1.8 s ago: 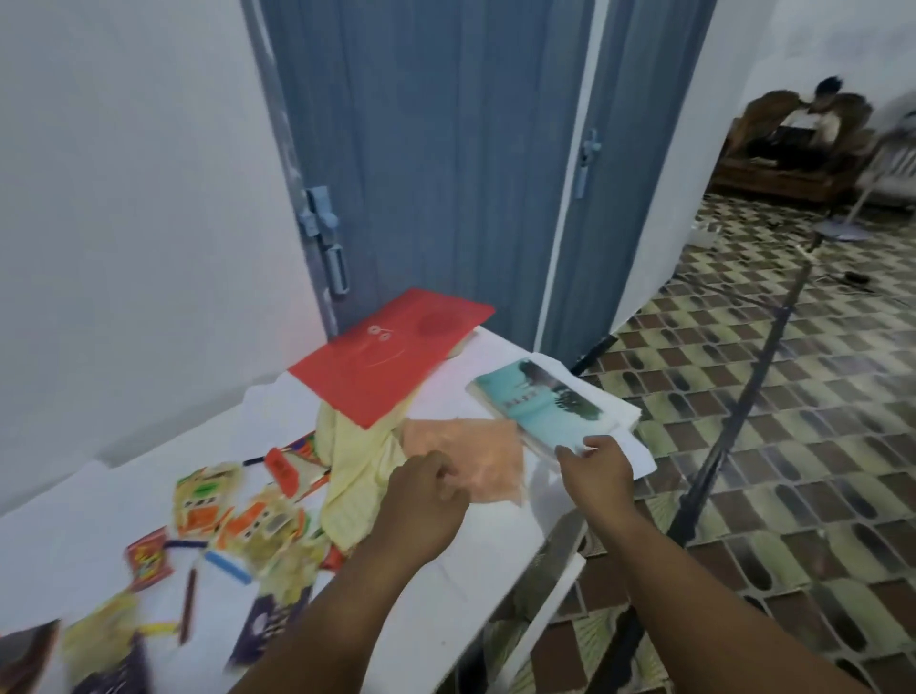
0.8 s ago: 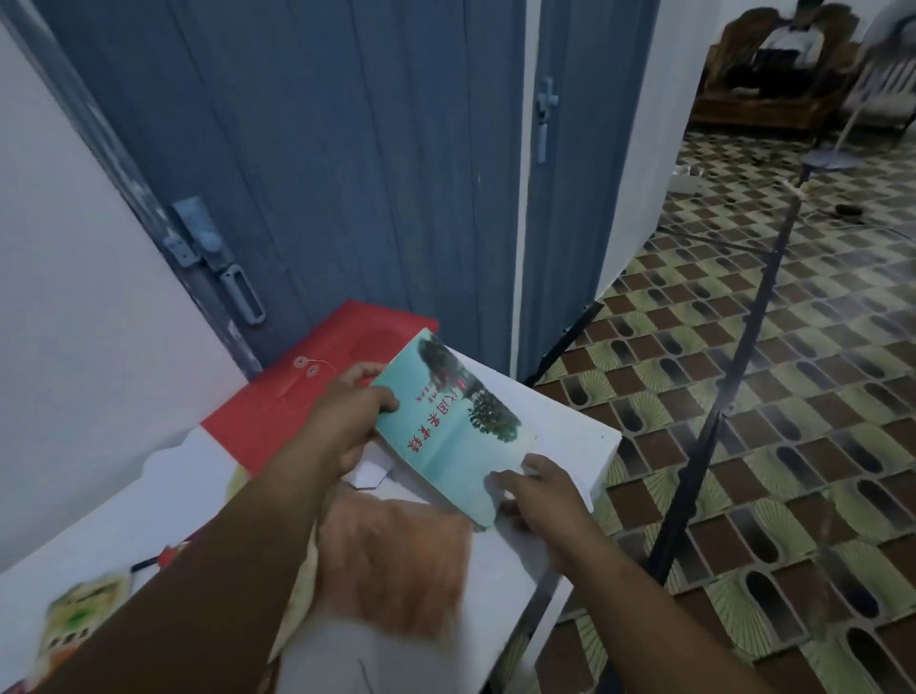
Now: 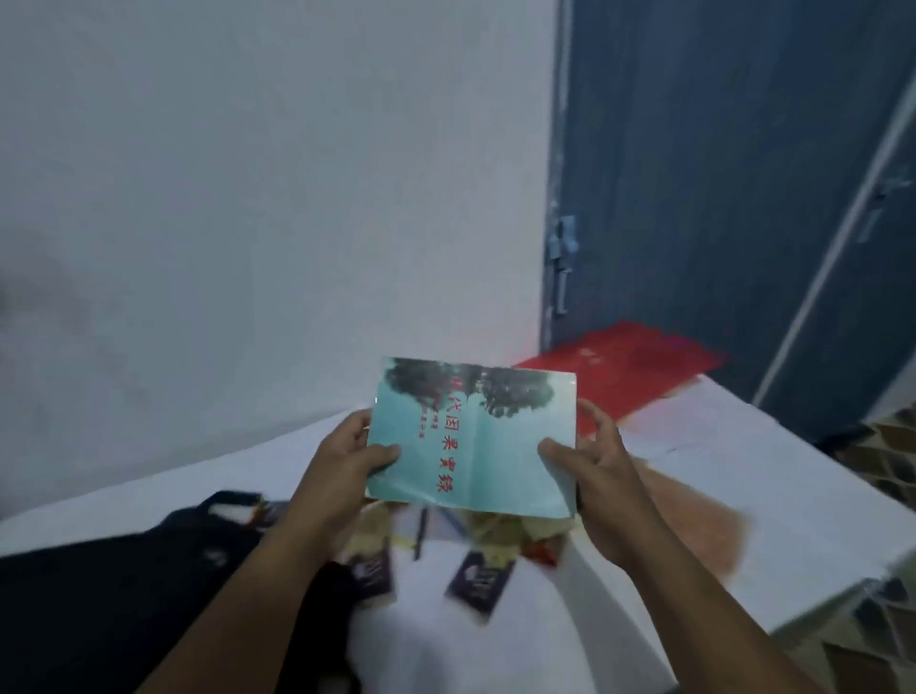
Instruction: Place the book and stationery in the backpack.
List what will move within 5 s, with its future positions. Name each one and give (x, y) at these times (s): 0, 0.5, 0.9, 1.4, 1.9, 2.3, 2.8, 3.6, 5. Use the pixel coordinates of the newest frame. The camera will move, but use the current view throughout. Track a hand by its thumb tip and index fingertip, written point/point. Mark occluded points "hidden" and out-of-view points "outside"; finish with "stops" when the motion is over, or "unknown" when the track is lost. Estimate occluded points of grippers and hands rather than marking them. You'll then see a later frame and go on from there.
turquoise book: (472, 436) (327, 554) (377, 585) (217, 665) (161, 654) (132, 635) (141, 630) (136, 642) hidden
black backpack: (143, 608) outside outside outside outside outside outside outside outside
left hand: (396, 458)/(405, 425) outside/(192, 644) outside outside outside outside outside outside (246, 624)/(226, 648)
right hand: (542, 451)/(563, 404) (360, 569)/(401, 524) (417, 607)/(443, 562) (278, 635)/(281, 589) (225, 623)/(230, 581) (130, 629)/(174, 578) (171, 642)/(179, 589) outside/(180, 609) (335, 612)/(324, 601)

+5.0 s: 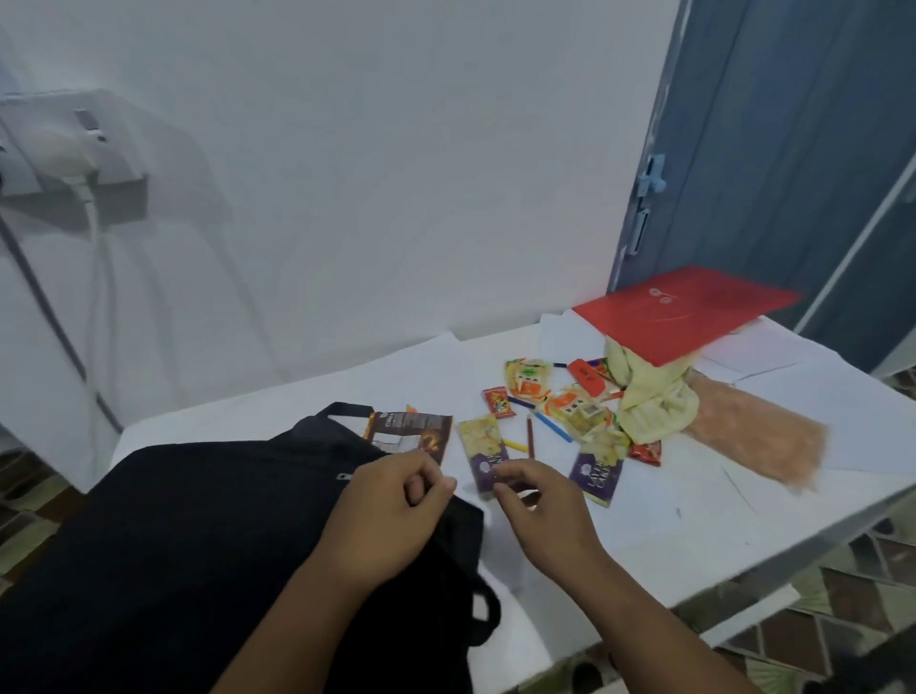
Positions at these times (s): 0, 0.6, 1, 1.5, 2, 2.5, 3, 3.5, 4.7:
red colored pencil box: (591, 376) (591, 376) (593, 365) (542, 409) (585, 502) (567, 527) (560, 523) (569, 541) (569, 532)
brown pencil: (530, 436) (530, 436) (530, 436) (530, 436) (530, 436) (530, 436) (526, 438) (604, 522) hidden
left hand: (451, 482)/(439, 499) (549, 421)/(534, 423) (554, 440)/(543, 441) (514, 377)/(524, 392) (604, 508)/(552, 430) (620, 563)/(545, 486) (607, 537)/(528, 494) (618, 558)/(543, 501) (612, 556)/(538, 499)
right hand: (499, 486)/(491, 476) (643, 399)/(628, 382) (598, 383)/(615, 392) (607, 400)/(600, 400) (646, 465)/(632, 472) (603, 458)/(578, 462) (547, 438)/(542, 435) (622, 520)/(620, 518) (629, 510)/(616, 508)

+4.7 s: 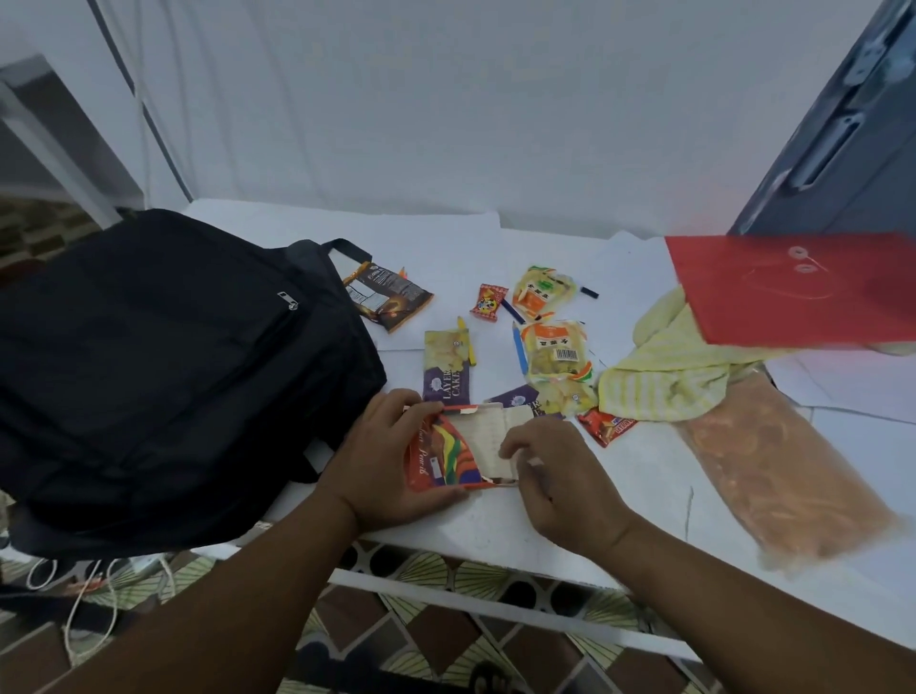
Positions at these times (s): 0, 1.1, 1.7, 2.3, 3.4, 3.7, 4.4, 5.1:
light blue pencil: (520, 349) (520, 349) (518, 315) (490, 455) (479, 458) (481, 458) (481, 457) hidden
yellow pencil: (467, 341) (467, 341) (467, 341) (467, 341) (467, 341) (469, 332) (476, 441) (487, 451)
right hand: (525, 461)/(505, 450) (532, 331)/(528, 328) (522, 328)/(514, 310) (505, 447)/(470, 432) (480, 360)/(471, 344) (474, 344)/(478, 339) (503, 449)/(482, 440) (504, 448)/(481, 445)

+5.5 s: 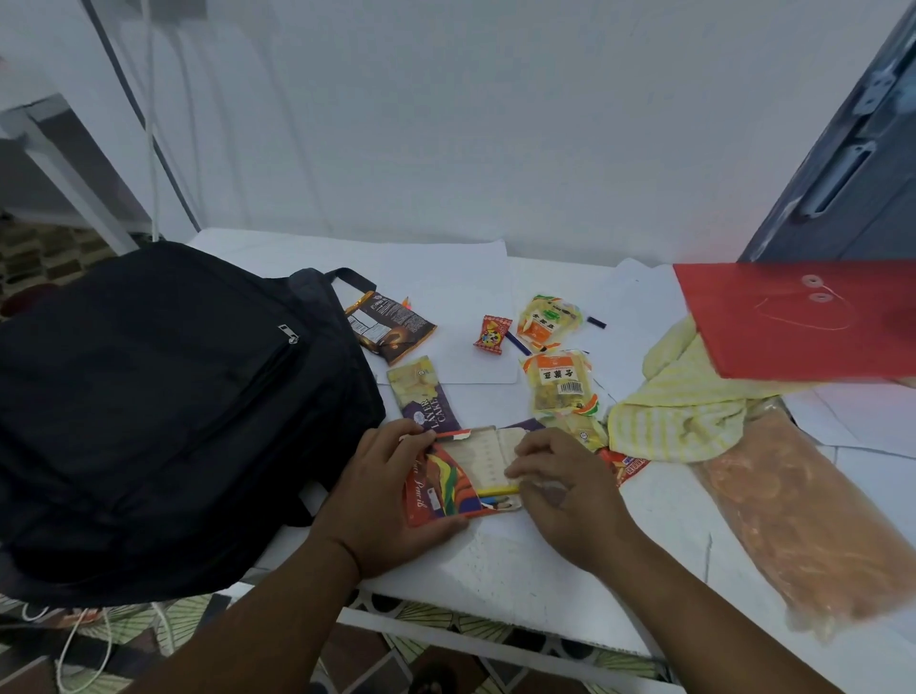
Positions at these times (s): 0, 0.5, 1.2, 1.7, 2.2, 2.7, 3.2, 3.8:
dark blue pencil: (518, 343) (518, 343) (513, 338) (517, 334) (520, 419) (503, 478) (490, 463) (486, 482)
right hand: (526, 481)/(507, 474) (516, 476)/(493, 484) (532, 353)/(519, 348) (529, 347)/(519, 340) (533, 434)/(517, 429) (513, 485)/(496, 470) (513, 462)/(496, 449) (512, 473)/(484, 474)

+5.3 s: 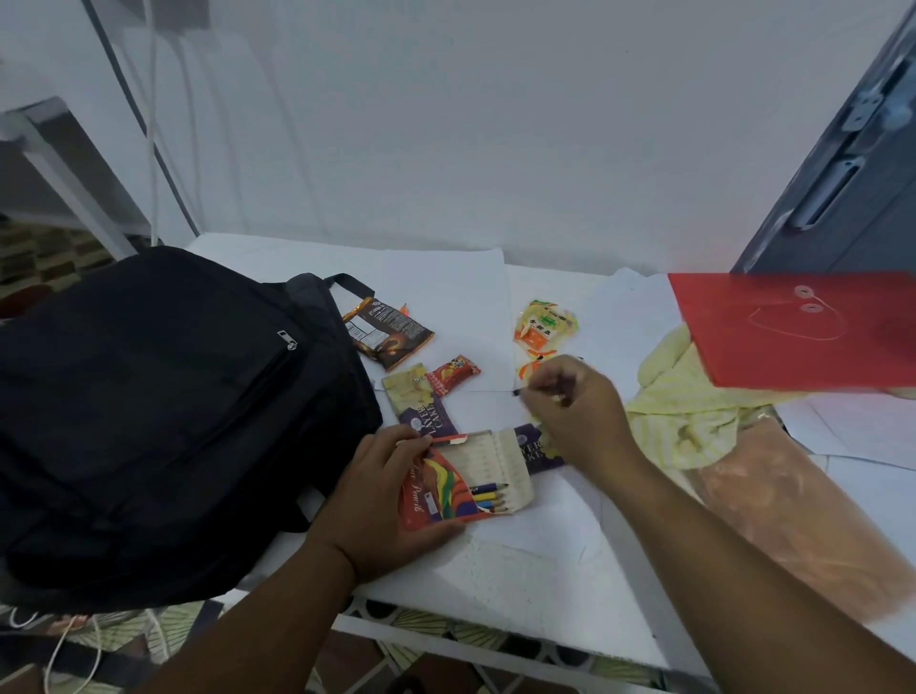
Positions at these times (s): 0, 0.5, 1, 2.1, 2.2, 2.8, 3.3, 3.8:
red colored pencil box: (459, 479) (455, 482) (449, 482) (329, 353) (330, 352) (329, 351) (325, 339) (481, 413)
light blue pencil: (484, 505) (483, 505) (480, 493) (344, 369) (345, 368) (344, 367) (345, 346) (489, 391)
yellow pencil: (485, 497) (483, 498) (481, 490) (346, 363) (346, 362) (344, 362) (347, 339) (490, 397)
dark blue pencil: (485, 488) (483, 490) (478, 483) (344, 356) (345, 356) (342, 355) (345, 332) (489, 384)
black pencil: (527, 392) (484, 481) (475, 476) (336, 345) (336, 345) (333, 345) (337, 324) (486, 377)
orange pencil: (404, 308) (404, 308) (404, 308) hidden hidden (426, 323) (484, 337) (523, 369)
pink pencil: hidden hidden hidden hidden hidden hidden (473, 339) (489, 374)
left hand: (464, 521)/(433, 432) (465, 521)/(431, 433) (463, 514)/(424, 433) (320, 383)/(299, 352) (322, 385)/(300, 352) (319, 383)/(303, 354) (324, 363)/(307, 339) (479, 447)/(472, 393)
right hand: (526, 393)/(532, 389) (500, 478)/(484, 475) (501, 447)/(461, 415) (394, 303)/(417, 307) (406, 309)/(417, 308) (430, 325)/(428, 322) (501, 344)/(505, 351) (547, 379)/(535, 365)

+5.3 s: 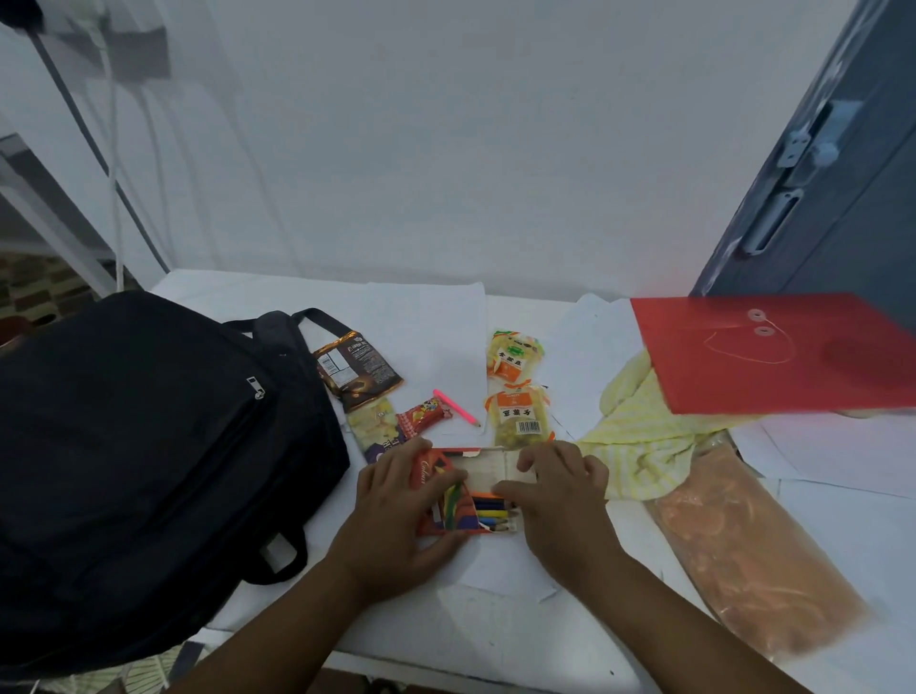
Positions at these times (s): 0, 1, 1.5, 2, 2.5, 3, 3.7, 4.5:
red colored pencil box: (467, 492) (460, 489) (434, 493) (459, 524) (465, 552) (446, 558) (442, 564) (444, 554)
light blue pencil: (491, 521) (487, 513) (461, 508) (486, 546) (497, 586) (485, 590) (468, 595) (470, 585)
yellow pencil: (492, 514) (490, 504) (463, 500) (487, 527) (496, 577) (463, 589) (469, 583) (469, 574)
dark blue pencil: (490, 507) (486, 497) (459, 492) (483, 518) (493, 567) (460, 576) (466, 565) (467, 559)
black pencil: (488, 502) (484, 492) (444, 465) (471, 496) (476, 524) (463, 536) (458, 540) (459, 530)
orange pencil: (487, 495) (481, 485) (443, 455) (471, 483) (476, 510) (466, 515) (452, 522) (453, 511)
pink pencil: (457, 408) (457, 408) (451, 406) (485, 498) (478, 531) (467, 545) (465, 546) (466, 538)
yellow cloth: (641, 436) (641, 436) (641, 436) (641, 436) (641, 436) (641, 436) (641, 436) (649, 413)
left hand: (468, 526)/(463, 470) (468, 523)/(444, 458) (438, 531)/(420, 457) (468, 568)/(440, 487) (471, 597)/(451, 513) (445, 617)/(451, 523) (430, 617)/(434, 537) (436, 604)/(435, 531)
right hand: (534, 515)/(499, 496) (512, 463)/(496, 452) (462, 407)/(465, 410) (517, 506)/(512, 497) (511, 541)/(500, 534) (503, 548)/(488, 524) (520, 529)/(517, 500) (608, 477)/(577, 446)

